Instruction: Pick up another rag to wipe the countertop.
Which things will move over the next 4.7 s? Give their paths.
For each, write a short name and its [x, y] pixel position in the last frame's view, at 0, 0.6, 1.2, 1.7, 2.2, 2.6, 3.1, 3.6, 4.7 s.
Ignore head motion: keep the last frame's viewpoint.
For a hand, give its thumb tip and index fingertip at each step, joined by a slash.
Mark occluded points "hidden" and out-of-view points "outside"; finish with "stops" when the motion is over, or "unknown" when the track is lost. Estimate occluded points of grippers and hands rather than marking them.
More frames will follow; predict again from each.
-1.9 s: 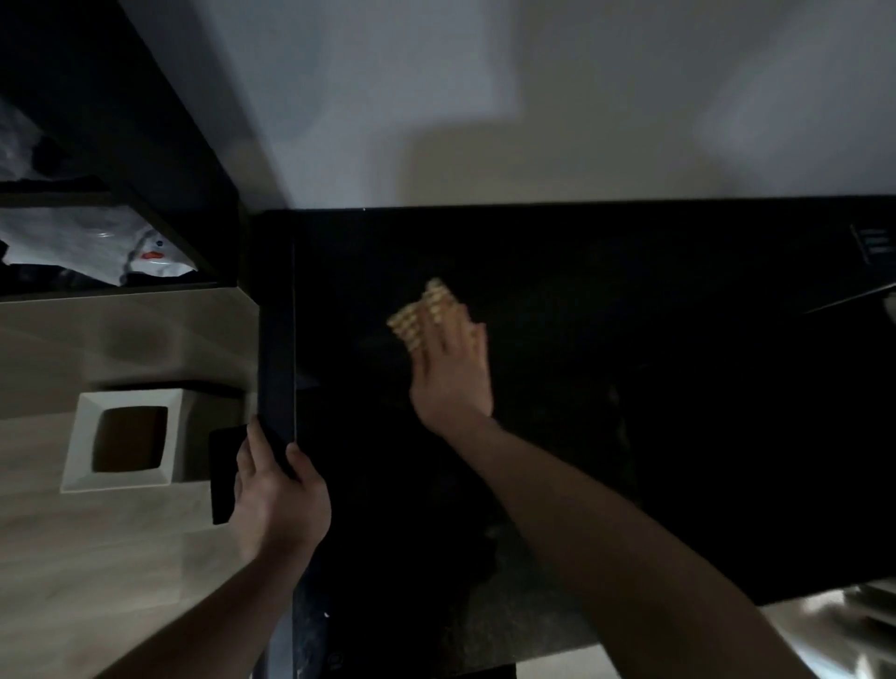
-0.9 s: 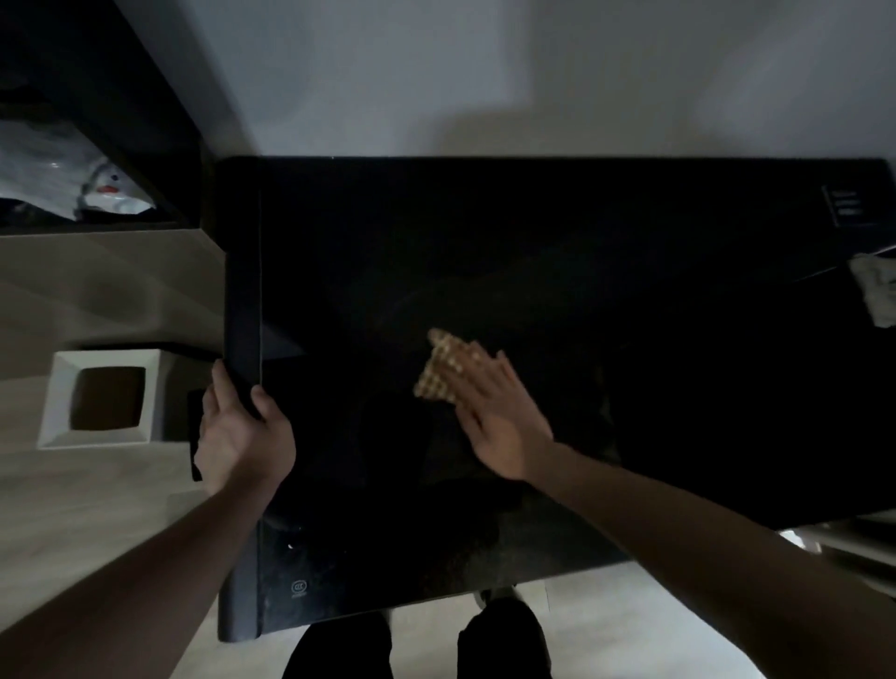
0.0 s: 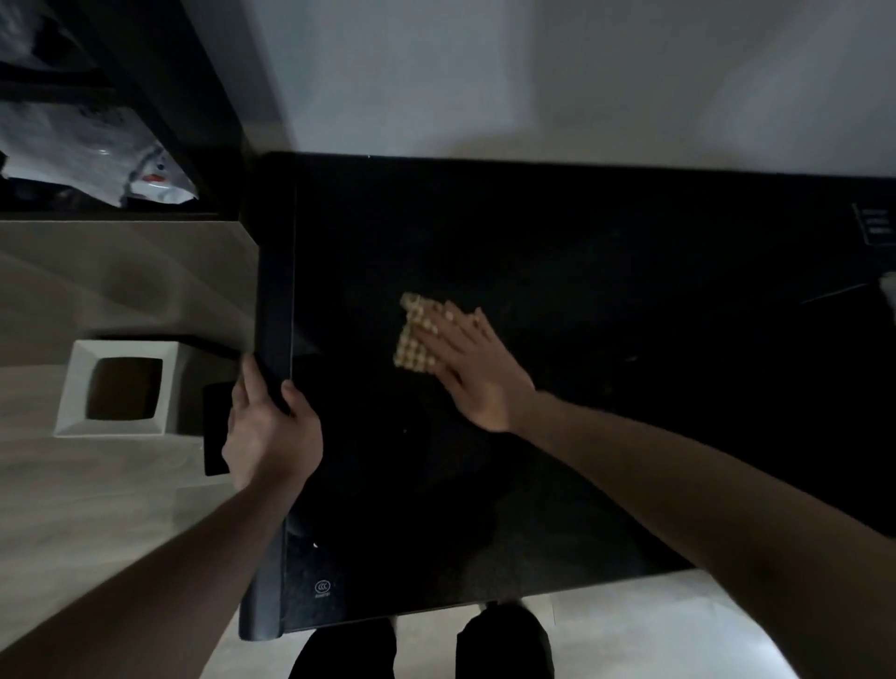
yellow checkered rag: [424, 336] [534, 295] [499, 464] [601, 272] [557, 463] [630, 374] [645, 360] [729, 434] [749, 415]
left hand: [286, 385]/[248, 357] [305, 394]/[272, 355] [446, 418]/[432, 374] [448, 418]/[433, 373] [448, 417]/[433, 372] [450, 420]/[435, 373] [572, 426]/[570, 381] [642, 409]/[615, 367] [653, 410]/[616, 365]
right hand: [438, 360]/[419, 321] [560, 331]/[540, 283] [528, 491]/[492, 447] [630, 302]/[604, 262] [576, 490]/[548, 445] [664, 399]/[631, 374] [656, 383]/[642, 344] [754, 441]/[725, 434] [771, 418]/[739, 404]

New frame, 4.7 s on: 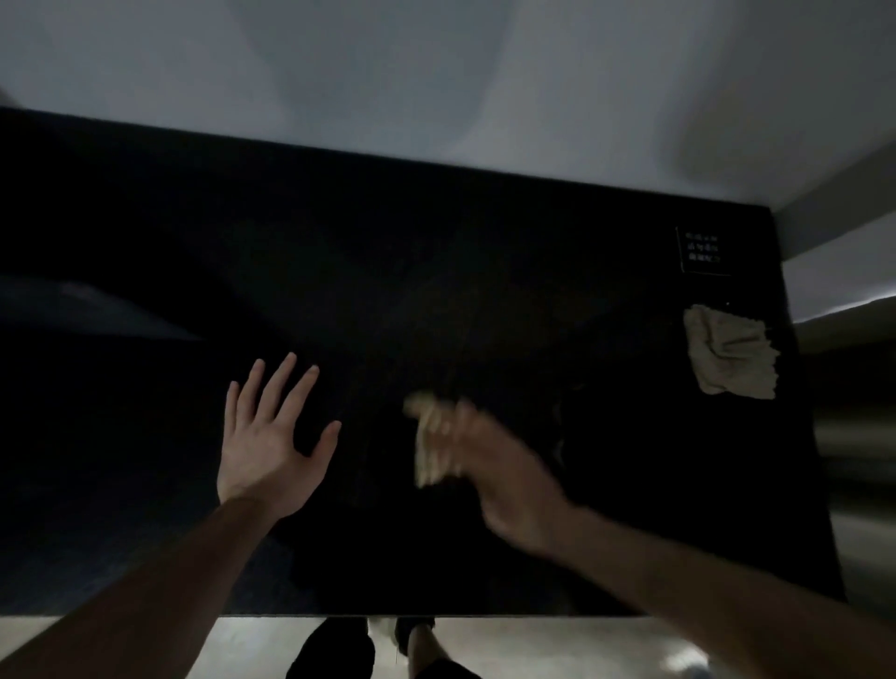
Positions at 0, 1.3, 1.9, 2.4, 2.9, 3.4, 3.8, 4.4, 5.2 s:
yellow checkered rag: [438, 441] [471, 256] [373, 580] [533, 289] [498, 527] [622, 322] [561, 358] [596, 289] [603, 598]
left hand: [332, 422]/[308, 367] [333, 422]/[310, 367] [331, 423]/[309, 369] [329, 426]/[311, 371] [401, 422]/[390, 373] [515, 433]/[504, 378] [513, 429]/[504, 377] [513, 429]/[503, 377] [504, 431]/[499, 381]
right hand: [463, 448]/[431, 427] [487, 275]/[476, 237] [398, 619]/[367, 572] [541, 309]/[542, 267] [533, 552]/[489, 511] [661, 358]/[631, 307] [577, 383]/[562, 339] [626, 323]/[605, 273] [639, 621]/[602, 580]

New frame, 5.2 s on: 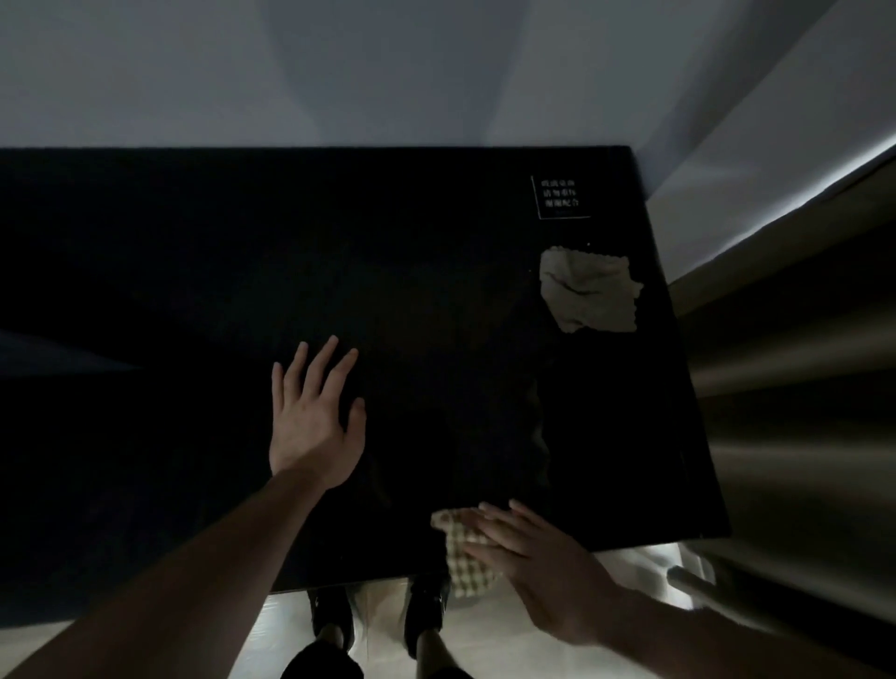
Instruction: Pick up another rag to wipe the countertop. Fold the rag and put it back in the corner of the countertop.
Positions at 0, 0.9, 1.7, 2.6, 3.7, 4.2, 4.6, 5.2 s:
yellow checkered rag: [468, 550] [506, 537] [486, 474] [453, 410] [326, 459] [341, 558] [374, 532] [669, 292]
left hand: [357, 399]/[348, 350] [357, 401]/[350, 352] [359, 401]/[350, 352] [358, 400]/[349, 352] [242, 486]/[229, 410] [282, 559]/[301, 496] [365, 501]/[374, 508] [692, 225]/[679, 253]
right hand: [511, 568]/[460, 531] [533, 558]/[509, 505] [495, 522]/[488, 473] [455, 448]/[460, 402] [342, 491]/[322, 447] [353, 594]/[332, 552] [386, 593]/[362, 594] [714, 294]/[690, 274]

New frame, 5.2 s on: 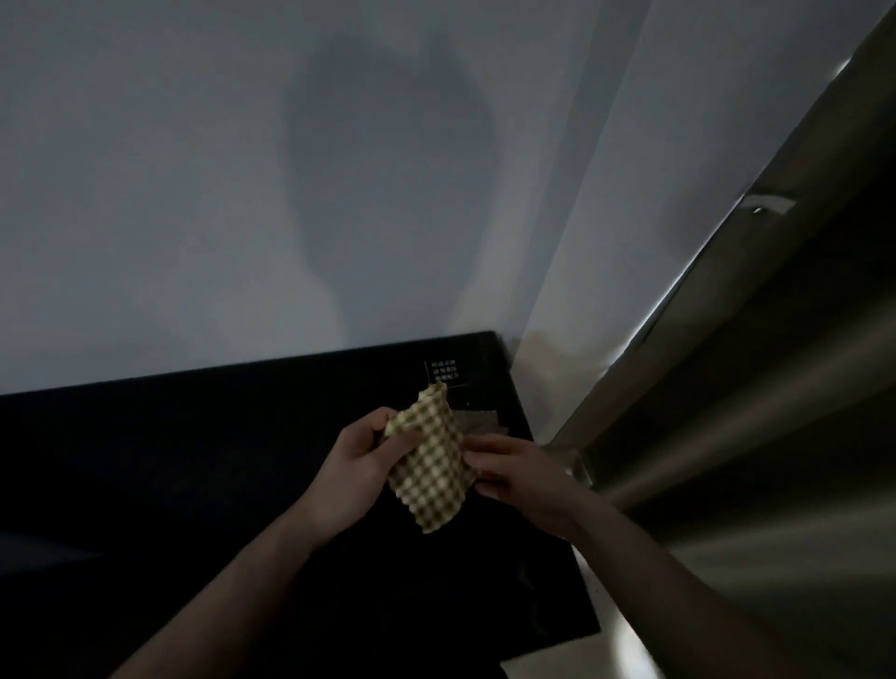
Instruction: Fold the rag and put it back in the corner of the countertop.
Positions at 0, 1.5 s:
yellow checkered rag: [428, 459] [476, 384]
left hand: [416, 432]/[417, 443] [457, 372]/[449, 354]
right hand: [463, 454]/[455, 443] [493, 375]/[494, 360]

